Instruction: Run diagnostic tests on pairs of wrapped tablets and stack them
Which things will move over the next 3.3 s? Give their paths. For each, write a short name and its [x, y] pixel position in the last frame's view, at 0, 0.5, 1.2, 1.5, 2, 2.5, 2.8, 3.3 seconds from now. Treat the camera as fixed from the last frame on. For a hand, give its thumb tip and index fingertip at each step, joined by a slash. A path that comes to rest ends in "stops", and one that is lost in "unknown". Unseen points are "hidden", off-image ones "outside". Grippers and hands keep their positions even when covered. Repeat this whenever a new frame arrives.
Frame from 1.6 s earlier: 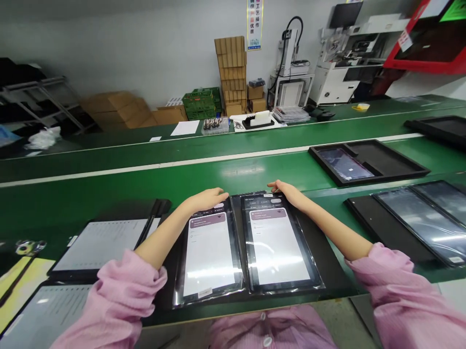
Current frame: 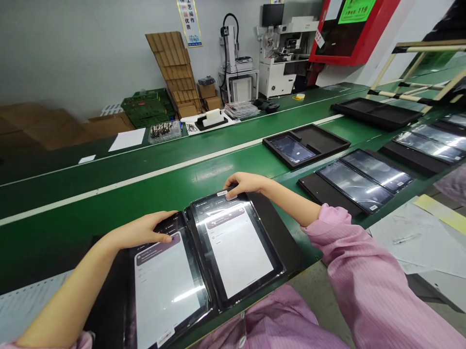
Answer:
plastic-wrapped tablet: [167, 283] [166, 270] [169, 280] [167, 289] stops
plastic-wrapped tablet: [234, 244] [234, 241] [236, 246] [243, 250] stops
left hand: [174, 237]/[181, 216] [175, 232]/[179, 215] [179, 219]/[180, 214] [185, 232]/[193, 232] [187, 259]/[194, 220] [189, 246]/[195, 235] [182, 238]/[195, 232] [177, 236]/[192, 227]
right hand: [226, 199]/[226, 196] [226, 199]/[228, 195] [236, 202]/[233, 188] [257, 213]/[257, 211] [251, 226]/[257, 213] [257, 218]/[258, 215] [257, 219]/[258, 213] [260, 217]/[259, 209]

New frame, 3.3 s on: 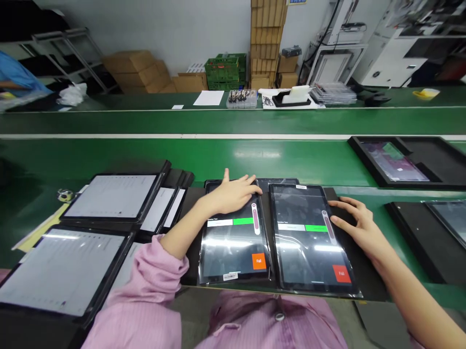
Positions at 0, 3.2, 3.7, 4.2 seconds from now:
plastic-wrapped tablet: [234, 234] [420, 219] outside outside
plastic-wrapped tablet: [310, 238] outside outside outside
black foam tray: [272, 239] [442, 231] outside [439, 227]
plastic-wrapped tablet: hidden [251, 172] [251, 172] [229, 228]
left hand: [246, 193]/[257, 191] [351, 197]/[343, 190] [409, 247]/[396, 227] [247, 183]/[248, 184]
right hand: [332, 214]/[329, 205] outside outside [343, 204]/[337, 196]

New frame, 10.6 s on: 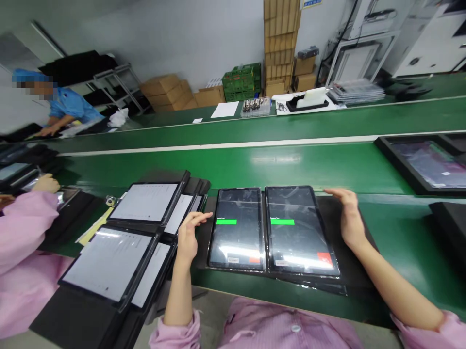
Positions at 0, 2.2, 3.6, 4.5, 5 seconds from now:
left hand: [190, 218]/[211, 214] [257, 188]/[250, 189] [259, 199]/[256, 187] [263, 202]/[259, 187] [254, 202]/[249, 188]

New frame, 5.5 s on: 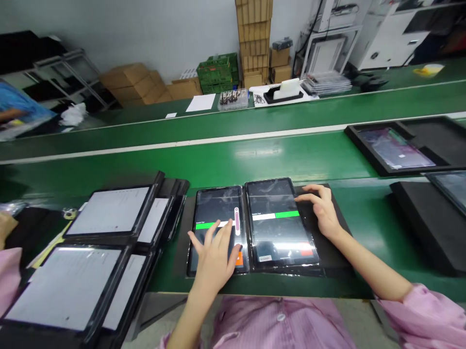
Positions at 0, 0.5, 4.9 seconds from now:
left hand: [230, 244]/[231, 222] [197, 242]/[193, 228] [244, 214]/[247, 208]
right hand: [315, 205]/[294, 202] [270, 249]/[261, 230] unknown

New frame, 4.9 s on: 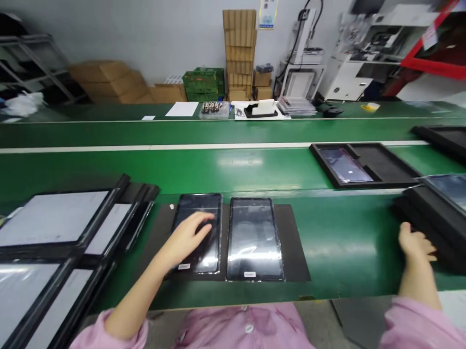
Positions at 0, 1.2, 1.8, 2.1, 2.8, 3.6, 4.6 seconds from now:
left hand: [211, 224]/[216, 218] [158, 238]/[149, 231] [165, 241]/[178, 228] [167, 241]/[168, 221] [170, 244]/[174, 222] [174, 244]/[172, 221] [177, 245]/[174, 221]

